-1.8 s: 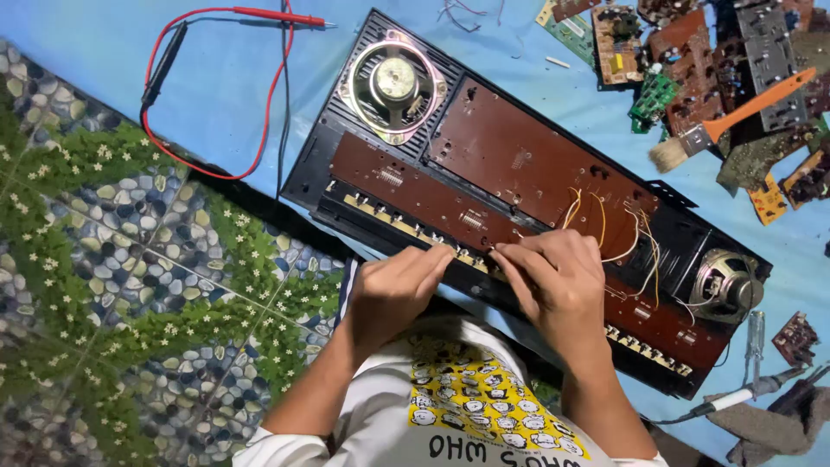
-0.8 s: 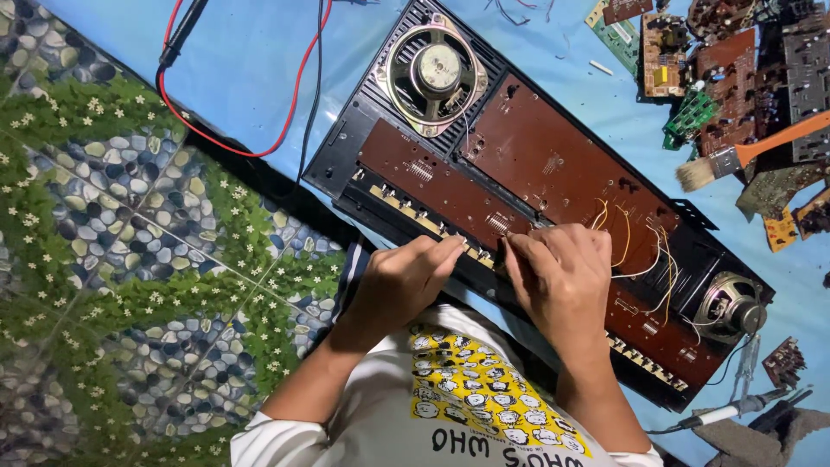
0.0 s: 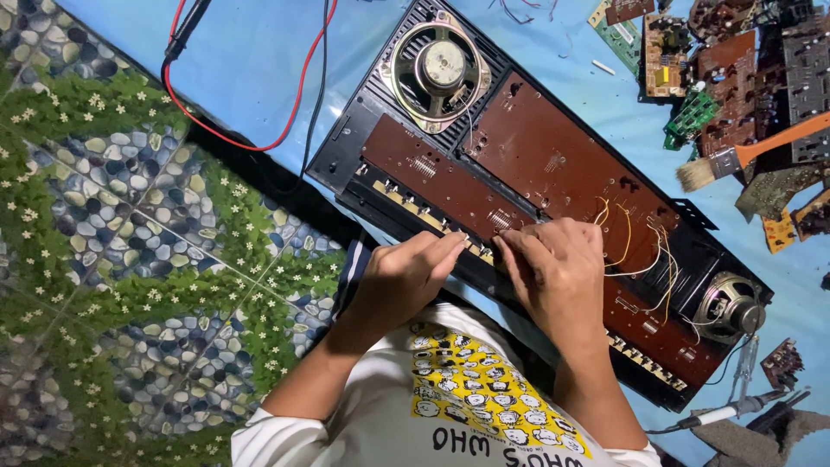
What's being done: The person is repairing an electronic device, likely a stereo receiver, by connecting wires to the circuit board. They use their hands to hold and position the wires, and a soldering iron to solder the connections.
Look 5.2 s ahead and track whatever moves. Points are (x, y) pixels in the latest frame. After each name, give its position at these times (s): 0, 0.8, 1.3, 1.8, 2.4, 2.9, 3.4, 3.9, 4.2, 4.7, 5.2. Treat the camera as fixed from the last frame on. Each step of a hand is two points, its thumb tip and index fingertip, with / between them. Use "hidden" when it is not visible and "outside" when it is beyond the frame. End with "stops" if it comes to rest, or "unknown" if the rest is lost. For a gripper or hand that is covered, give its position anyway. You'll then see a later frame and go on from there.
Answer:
short white wire: hidden (543, 276) (554, 283) (557, 290) (606, 261) (540, 247) hidden hidden hidden hidden hidden
left hand: (458, 248)/(471, 234) (496, 267)/(523, 252) (512, 291)/(527, 254) (503, 286)/(528, 260) (370, 217)/(375, 205) (465, 220)/(474, 209) (457, 206)/(463, 196) (453, 209)/(459, 200) stops
right hand: (506, 239)/(506, 239) (522, 270)/(522, 266) (532, 275)/(530, 274) (533, 282)/(532, 285) (596, 261)/(608, 261) (522, 235)/(523, 230) (523, 231)/(526, 230) (520, 232)/(520, 232) (519, 229)/(520, 229) (513, 226)/(514, 227) (508, 226)/(509, 227)

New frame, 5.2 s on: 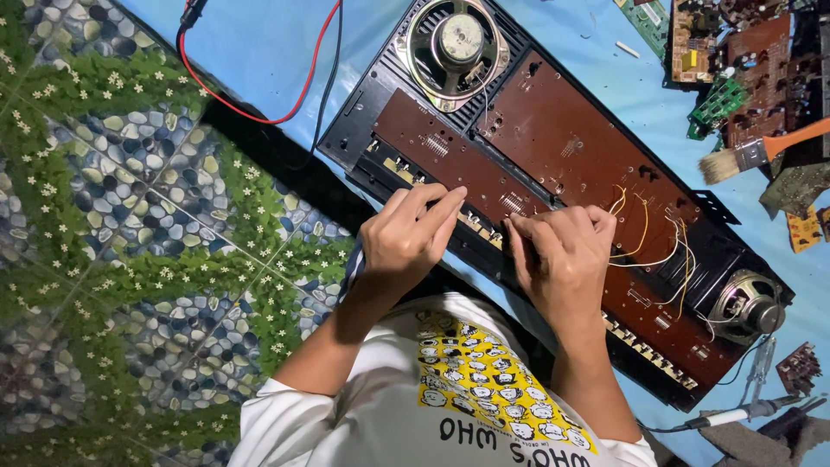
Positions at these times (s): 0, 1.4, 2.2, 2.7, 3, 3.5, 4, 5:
short white wire: hidden hidden (543, 231) (547, 221) (549, 220) (547, 213) (546, 211) (543, 207)
left hand: (457, 197)/(462, 189) (461, 203)/(467, 193) (511, 236)/(522, 210) (506, 241)/(511, 215) stops
right hand: (515, 219)/(516, 220) (514, 222)/(513, 219) (565, 219)/(563, 206) (569, 205)/(570, 197) (569, 205)/(569, 201) (571, 195)/(574, 196) (567, 196)/(571, 199) (560, 184)/(565, 178)

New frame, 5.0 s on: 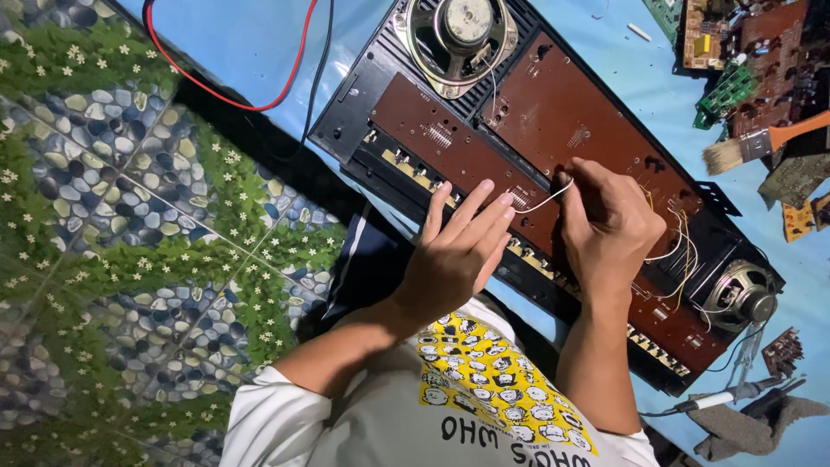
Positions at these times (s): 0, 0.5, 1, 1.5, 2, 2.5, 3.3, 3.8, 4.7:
short white wire: (550, 198) (549, 199) (549, 213) (554, 238) (550, 237) (548, 236) (558, 221) (552, 214) (553, 207)
left hand: (506, 232)/(515, 207) (506, 232)/(513, 208) (505, 232)/(512, 209) (553, 196)/(565, 179) (539, 191)/(552, 183) (537, 185)/(548, 182) (528, 212)/(533, 194) (504, 231)/(509, 209) (499, 227)/(504, 206)
right hand: (568, 175)/(574, 169) (565, 175)/(572, 172) (569, 184)/(573, 182) (557, 211)/(563, 210) (551, 210)/(556, 212) (552, 207)/(550, 214) (568, 193)/(575, 199) (575, 190)/(579, 192) (576, 188)/(587, 179)

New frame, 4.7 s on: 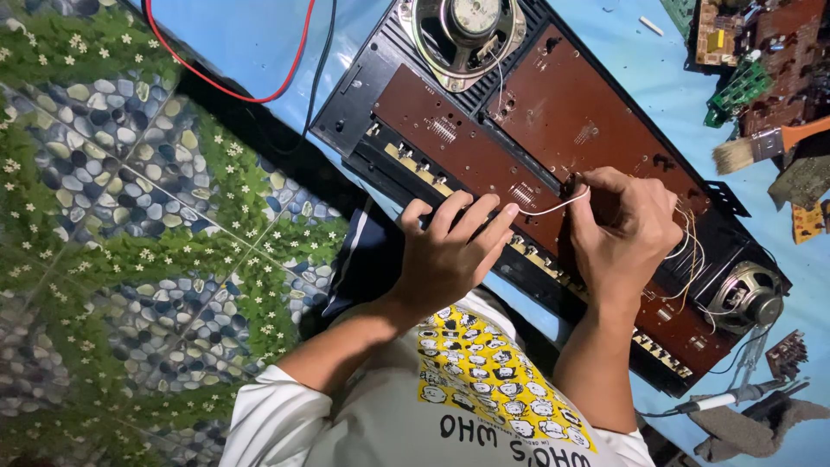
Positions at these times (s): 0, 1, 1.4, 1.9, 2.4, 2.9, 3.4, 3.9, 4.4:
right hand: (584, 186)/(596, 176) (580, 183)/(590, 173) (578, 184)/(587, 173) (576, 184)/(584, 175) (572, 183)/(585, 176) (571, 182)/(584, 173) (573, 177)/(584, 167) (571, 178)/(579, 169) (567, 176)/(572, 169)

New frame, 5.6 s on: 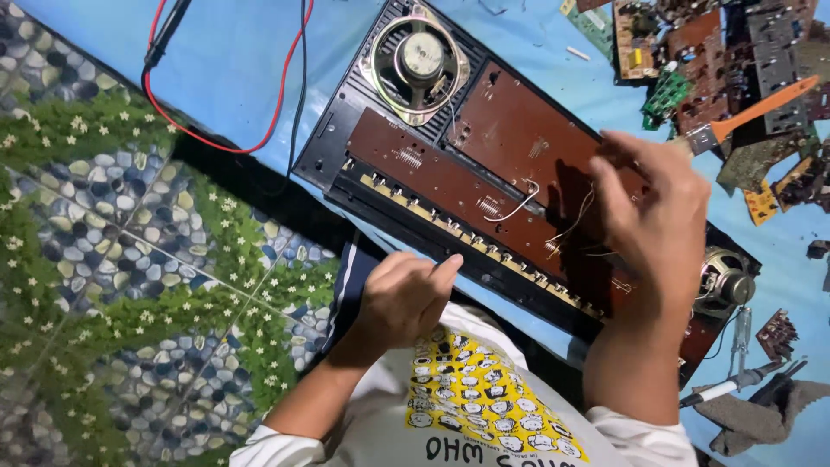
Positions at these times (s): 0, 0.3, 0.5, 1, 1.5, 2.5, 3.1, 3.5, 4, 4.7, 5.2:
thin red wire: hidden outside outside outside (495, 79) (485, 324) (582, 254) (581, 301) (525, 293) (534, 363) (563, 347)
left hand: (451, 280)/(459, 264) (445, 264)/(457, 256) (447, 264)/(459, 254) (426, 257)/(438, 248) (449, 233)/(443, 177) (493, 251)/(518, 254) (502, 266)/(493, 302) (497, 296)/(479, 322) (484, 311)/(489, 316) (486, 356)/(500, 361) (466, 330)/(458, 341)
right hand: (601, 164)/(613, 128) (572, 44)/(566, 21) outside outside (506, 211)/(501, 205) (534, 276)/(532, 275) (631, 244)/(633, 250) (623, 296)/(638, 295) (688, 333)/(694, 341) (538, 381)/(543, 364) (573, 371)/(582, 346)

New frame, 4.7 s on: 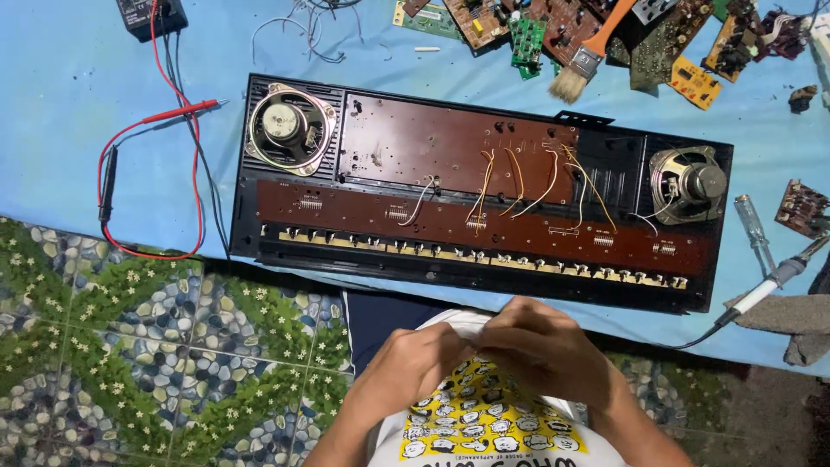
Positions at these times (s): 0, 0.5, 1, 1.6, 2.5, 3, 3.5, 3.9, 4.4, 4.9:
thin red wire: (472, 345) (496, 321) (483, 341) (520, 280) (433, 233) (434, 239) (429, 237) (426, 237) (446, 237) (452, 233)
left hand: (445, 352)/(459, 353) (422, 335)/(420, 346) (446, 361)/(471, 345) (437, 325)/(446, 304) (421, 305)/(428, 293) (417, 294)/(420, 274) (418, 294)/(421, 277) (414, 279)/(412, 256) (432, 268)/(425, 240) (428, 268)/(415, 240)
right hand: (487, 361)/(475, 343) (532, 341)/(527, 314) (493, 357)/(489, 342) (536, 296)/(532, 281) (444, 235)/(445, 231) (444, 240)/(447, 238) (439, 236)/(442, 234) (434, 236)/(436, 233) (474, 246)/(462, 232) (527, 230)/(522, 217)

